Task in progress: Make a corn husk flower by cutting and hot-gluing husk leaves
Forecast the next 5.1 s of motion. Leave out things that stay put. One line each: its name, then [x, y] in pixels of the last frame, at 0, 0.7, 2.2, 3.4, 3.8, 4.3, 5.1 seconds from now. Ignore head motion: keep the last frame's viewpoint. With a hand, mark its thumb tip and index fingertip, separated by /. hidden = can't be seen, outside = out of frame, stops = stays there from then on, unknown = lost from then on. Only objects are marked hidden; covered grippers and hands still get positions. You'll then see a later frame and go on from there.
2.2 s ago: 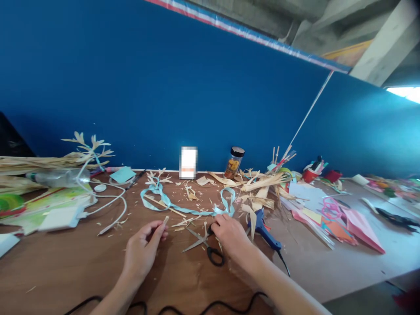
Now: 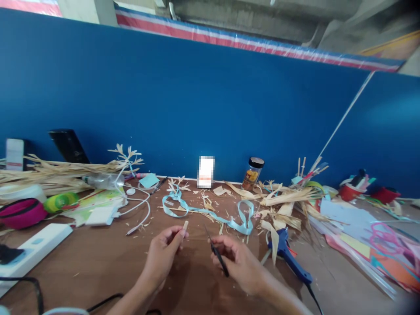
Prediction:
black-handled scissors: [216, 251] [217, 223] [208, 235] [201, 236] stops
small corn husk piece: [185, 227] [206, 229] [199, 223] [194, 219] stops
left hand: [186, 231]/[186, 232] [208, 232]/[209, 239] [199, 225]/[201, 226] [196, 223]/[196, 225] stops
right hand: [212, 258]/[208, 243] [208, 226]/[216, 213] [203, 237]/[204, 224] [199, 248]/[197, 239] [200, 249]/[197, 240] [199, 247]/[196, 237] [198, 246]/[197, 245]

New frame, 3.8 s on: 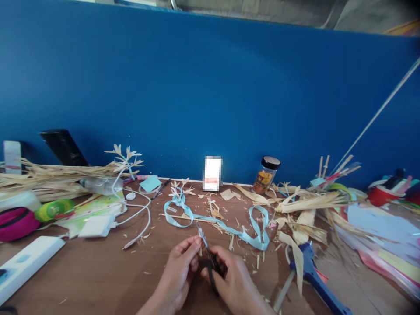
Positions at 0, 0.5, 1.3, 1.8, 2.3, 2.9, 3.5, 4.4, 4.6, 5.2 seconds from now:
black-handled scissors: [209, 257] [210, 257] [211, 257] [215, 253] [224, 245] [233, 243] [231, 243] [221, 248] [211, 266] [211, 263]
small corn husk piece: [200, 234] [200, 235] [200, 235] [201, 234] [214, 255] [211, 247] [207, 244] [193, 233] [186, 229] [191, 231]
left hand: [202, 239]/[202, 242] [202, 240]/[203, 242] [202, 240]/[203, 242] [202, 239]/[203, 243] [212, 256]/[218, 266] [220, 256]/[220, 247] [212, 248]/[214, 248] [197, 234]/[196, 234] [190, 228]/[190, 230] [195, 231]/[195, 233]
right hand: [208, 272]/[205, 261] [207, 271]/[202, 256] [206, 270]/[204, 267] [209, 263]/[209, 252] [218, 255]/[218, 240] [224, 246]/[228, 237] [221, 245]/[227, 238] [212, 252]/[213, 242] [203, 272]/[202, 263] [205, 271]/[201, 267]

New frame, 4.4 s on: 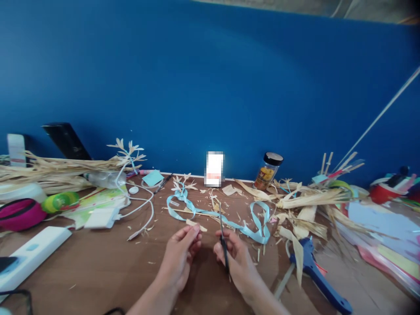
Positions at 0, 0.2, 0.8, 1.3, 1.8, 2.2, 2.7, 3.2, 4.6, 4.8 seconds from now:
black-handled scissors: [223, 241] [213, 258] stops
left hand: [200, 227]/[199, 228] [193, 221]/[193, 223] [198, 224]/[198, 226] stops
right hand: [215, 245]/[216, 235] [206, 263]/[205, 254] [208, 262]/[204, 258] [208, 261]/[204, 259] [208, 261]/[204, 258] [208, 262]/[204, 261] stops

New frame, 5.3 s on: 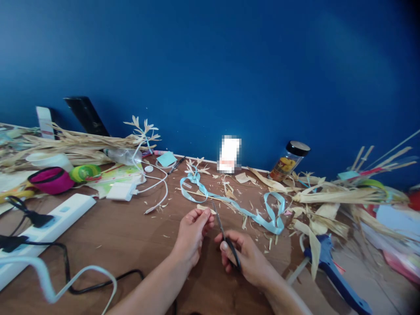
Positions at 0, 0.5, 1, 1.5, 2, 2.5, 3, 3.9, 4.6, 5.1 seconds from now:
black-handled scissors: [225, 238] [226, 238] [227, 235] [242, 224] [242, 224] [241, 224] [240, 223] [228, 239] stops
small corn husk piece: [206, 209] [206, 210] [206, 210] [223, 222] [224, 221] [224, 221] [216, 218] [217, 224] stops
left hand: [212, 210]/[211, 213] [212, 209]/[210, 213] [213, 210]/[211, 213] [230, 226]/[227, 234] [228, 224]/[227, 227] [227, 224]/[224, 224] [217, 213]/[213, 213] [219, 218]/[215, 222] stops
right hand: [220, 242]/[217, 244] [221, 241]/[217, 244] [221, 237]/[218, 239] [227, 232]/[234, 219] [227, 230]/[234, 221] [227, 229]/[234, 222] [233, 224]/[230, 218] [222, 246]/[219, 244] stops

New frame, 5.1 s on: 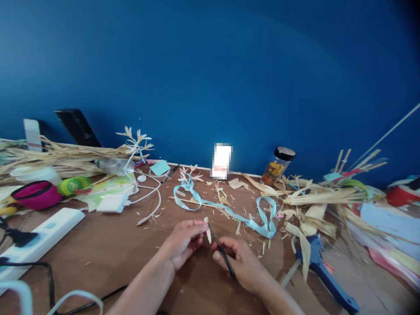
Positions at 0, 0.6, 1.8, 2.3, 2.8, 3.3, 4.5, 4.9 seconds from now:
black-handled scissors: [220, 248] [222, 244] [225, 247] [235, 235] [243, 229] [242, 230] [220, 248] [221, 250]
small corn husk piece: [208, 231] [208, 231] [214, 268] [223, 241] [220, 233] [217, 230] [199, 218] [201, 221]
left hand: [210, 225]/[206, 228] [210, 224]/[206, 228] [219, 258]/[217, 266] [226, 243]/[221, 248] [228, 237]/[230, 234] [224, 234]/[226, 234] [206, 221]/[206, 222] [207, 225]/[207, 227]
right hand: [214, 254]/[212, 254] [215, 249]/[214, 248] [226, 260]/[217, 249] [223, 245]/[225, 229] [228, 235]/[235, 222] [226, 236]/[235, 223] [216, 259]/[213, 256] [217, 257]/[213, 257]

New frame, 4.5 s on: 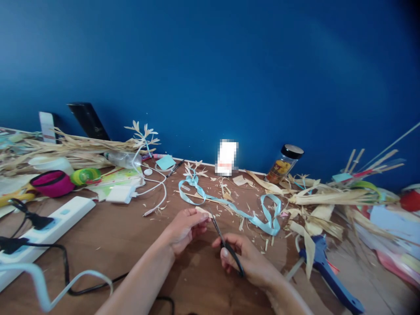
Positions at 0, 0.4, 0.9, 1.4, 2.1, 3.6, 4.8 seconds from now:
black-handled scissors: [223, 242] [224, 243] [224, 243] [225, 243] [224, 242] [237, 227] [235, 229]
small corn husk piece: [203, 212] [205, 215] [205, 216] [205, 216] [205, 215] [217, 225] [219, 231]
left hand: [210, 215]/[210, 216] [211, 219]/[211, 220] [212, 220]/[211, 222] [212, 220]/[211, 223] [212, 219]/[210, 222] [225, 230]/[223, 236] [228, 237]/[227, 240]
right hand: [220, 251]/[216, 249] [220, 250]/[216, 250] [221, 249]/[215, 251] [220, 251]/[216, 251] [219, 248]/[217, 252] [222, 236]/[227, 222] [225, 242]/[228, 228]

